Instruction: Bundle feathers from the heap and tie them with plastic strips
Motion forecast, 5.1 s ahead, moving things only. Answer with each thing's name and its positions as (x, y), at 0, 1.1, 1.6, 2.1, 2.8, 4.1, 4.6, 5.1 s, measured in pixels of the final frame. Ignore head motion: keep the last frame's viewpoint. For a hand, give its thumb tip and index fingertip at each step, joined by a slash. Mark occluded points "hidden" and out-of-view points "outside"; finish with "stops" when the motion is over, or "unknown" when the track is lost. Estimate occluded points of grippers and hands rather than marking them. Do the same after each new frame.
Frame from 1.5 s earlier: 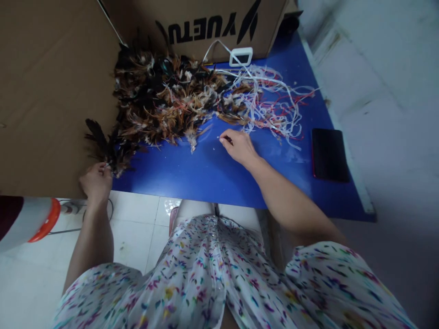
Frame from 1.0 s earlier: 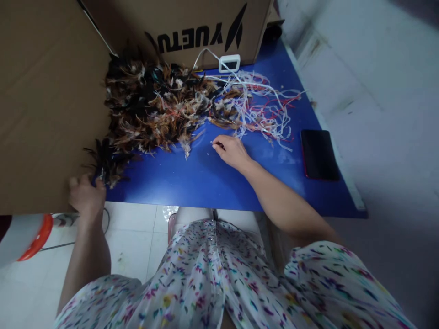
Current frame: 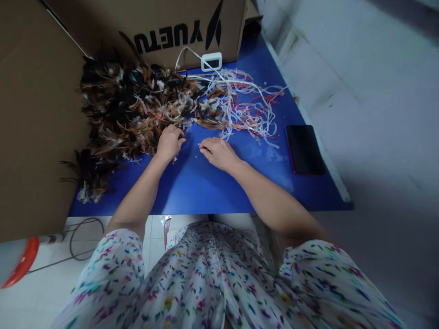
brown feather bundle: hidden (182, 138) (193, 131) (203, 125) (211, 125) (208, 121) stops
left hand: (183, 140)/(184, 138) (177, 116)/(177, 121) (165, 120)/(163, 118) (201, 141)/(200, 143) (202, 140)/(200, 145) (202, 144)/(202, 146) (202, 145)/(202, 148) (206, 142)/(202, 147)
right hand: (202, 149)/(199, 151) (193, 154)/(192, 148) (201, 142)/(203, 146) (201, 142)/(203, 144) (203, 138)/(207, 143) (205, 143)/(204, 145) stops

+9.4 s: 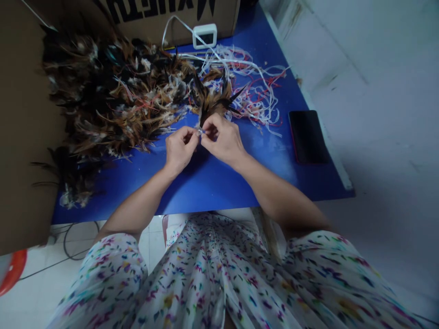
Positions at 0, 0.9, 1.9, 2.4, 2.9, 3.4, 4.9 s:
brown feather bundle: (212, 102) (213, 105) (214, 107) (215, 108) (215, 109) (204, 113) (179, 120)
left hand: (198, 133)/(198, 138) (199, 133)/(198, 138) (205, 135)/(201, 141) (205, 137)/(202, 143) (205, 135)/(203, 142) (205, 129)/(197, 140) (200, 123)/(193, 140)
right hand: (202, 135)/(203, 133) (205, 136)/(204, 136) (200, 122)/(210, 127) (198, 120)/(209, 132) (199, 121)/(210, 130) (195, 129)/(208, 136) (196, 138)/(199, 142)

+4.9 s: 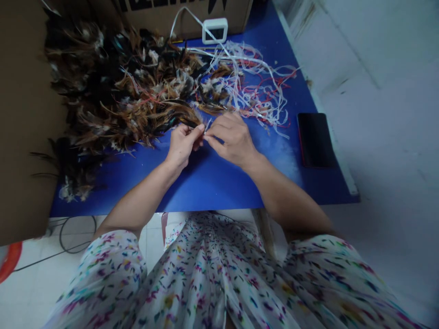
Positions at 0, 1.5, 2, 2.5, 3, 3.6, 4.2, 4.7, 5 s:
brown feather bundle: (187, 115) (196, 112) (199, 112) (197, 112) (197, 111) (189, 110) (186, 109) (190, 111) (179, 108)
short white plastic strip: (208, 125) (206, 137) (205, 140) (206, 137) (206, 138) (206, 129) (204, 133) stops
left hand: (209, 120)/(200, 137) (211, 121)/(199, 135) (212, 123)/(201, 137) (213, 121)/(201, 136) (210, 121)/(199, 135) (207, 120)/(196, 134) (203, 117)/(193, 132) (206, 121)/(197, 134) (194, 117)/(191, 123)
right hand: (204, 135)/(206, 140) (210, 136)/(208, 137) (210, 139)/(208, 141) (210, 137)/(211, 137) (206, 134)/(209, 135) (206, 132)/(209, 135) (202, 131)/(208, 131) (201, 132)/(210, 127) (206, 136)/(208, 132)

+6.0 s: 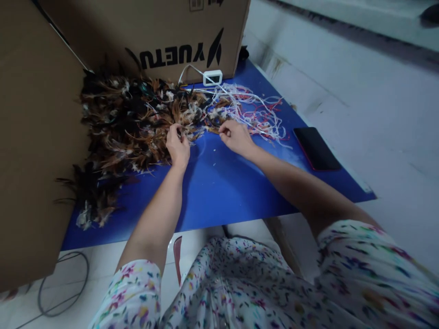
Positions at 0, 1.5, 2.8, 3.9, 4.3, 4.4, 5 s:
short black feather: hidden (225, 139) (225, 145) (220, 128) (219, 126) stops
long curved black feather: hidden (244, 114) (231, 123) (239, 114) (241, 107) (244, 112) (252, 117)
left hand: (183, 136)/(181, 128) (226, 140)/(226, 146) (229, 144)/(218, 148) (226, 144)/(220, 148) (223, 141)/(218, 147) (222, 140)/(217, 146) (224, 139)/(216, 145)
right hand: (222, 135)/(218, 135) (231, 122)/(235, 123) (217, 136)/(230, 136) (229, 120)/(237, 122) (226, 123)/(232, 125) (220, 129)/(227, 130) (220, 130)/(225, 131)

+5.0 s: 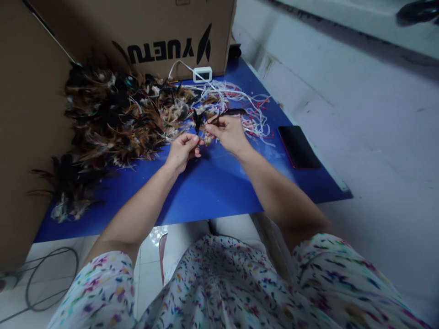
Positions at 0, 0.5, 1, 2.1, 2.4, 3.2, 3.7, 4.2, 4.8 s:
short black feather: (197, 121) (201, 123) (201, 122) (178, 112) (180, 114) (201, 122) (191, 118) (174, 109) (182, 109)
small brown feather: hidden hidden hidden (209, 138) (209, 138) (203, 141) (199, 137) (214, 142) (214, 142)
left hand: (204, 135)/(197, 140) (204, 138)/(200, 142) (205, 141)/(204, 144) (186, 126)/(185, 132) (188, 128)/(186, 132) (199, 135)/(196, 140) (193, 130)/(190, 137) (179, 124)/(178, 129) (182, 124)/(182, 129)
right hand: (199, 125)/(205, 127) (199, 129)/(204, 129) (203, 130)/(203, 130) (212, 132)/(204, 129) (220, 125)/(213, 123) (205, 138)/(200, 140) (205, 135)/(199, 136) (234, 126)/(232, 128) (229, 132)/(226, 135)

